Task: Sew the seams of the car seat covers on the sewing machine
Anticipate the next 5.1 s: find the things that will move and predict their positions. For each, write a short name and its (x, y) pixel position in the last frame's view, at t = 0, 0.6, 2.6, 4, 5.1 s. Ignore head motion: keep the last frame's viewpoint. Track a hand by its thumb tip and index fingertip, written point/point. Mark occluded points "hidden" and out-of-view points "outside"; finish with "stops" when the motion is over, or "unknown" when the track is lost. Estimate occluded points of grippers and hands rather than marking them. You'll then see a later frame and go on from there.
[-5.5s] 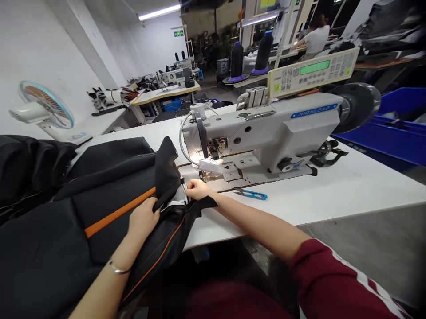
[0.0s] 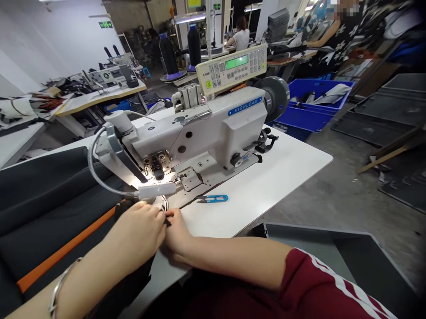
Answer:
black car seat cover with orange stripe: (50, 253) (62, 244) (86, 222) (85, 219) (66, 232)
left hand: (161, 222)/(158, 226) (152, 209)/(167, 204) (153, 201)/(154, 211) (148, 194)/(152, 202) (148, 196)/(149, 206)

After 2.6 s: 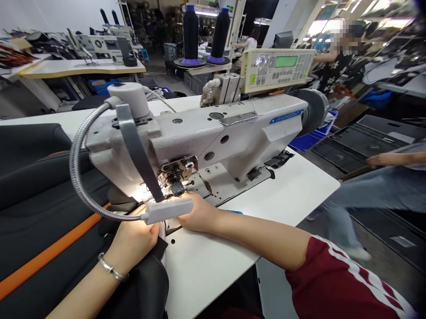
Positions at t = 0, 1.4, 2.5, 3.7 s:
black car seat cover with orange stripe: (43, 253) (41, 247) outside hidden
left hand: (154, 217)/(153, 231) (147, 206)/(150, 217) (145, 209)/(145, 221) outside

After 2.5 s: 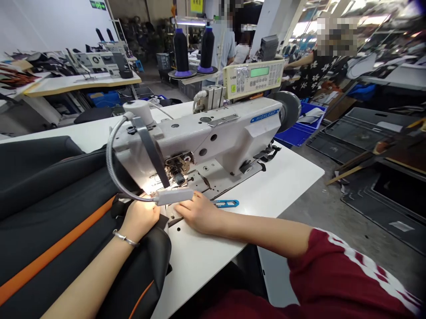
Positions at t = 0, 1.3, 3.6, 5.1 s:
black car seat cover with orange stripe: (50, 248) hidden outside hidden
left hand: (154, 202)/(154, 212) outside outside unknown
right hand: (186, 209)/(180, 213) (143, 317)/(146, 292) outside/(140, 317) outside

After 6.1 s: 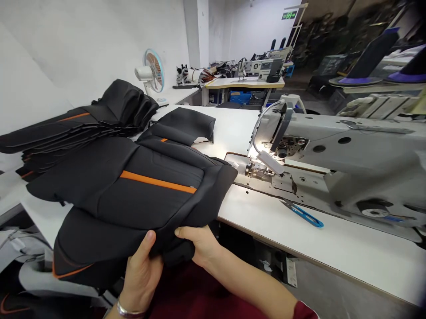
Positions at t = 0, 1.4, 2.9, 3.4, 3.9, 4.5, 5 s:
black car seat cover with orange stripe: (140, 182) (148, 176) (143, 179) (141, 178) (151, 172) (167, 163) (179, 161)
left hand: (151, 229)/(160, 213) (160, 225)/(162, 211) (168, 228)/(178, 220) (170, 244)/(196, 239) (203, 220)/(204, 209) (200, 186)/(220, 196) (229, 178)/(236, 174)
right hand: (175, 234)/(177, 216) (183, 225)/(182, 212) unknown

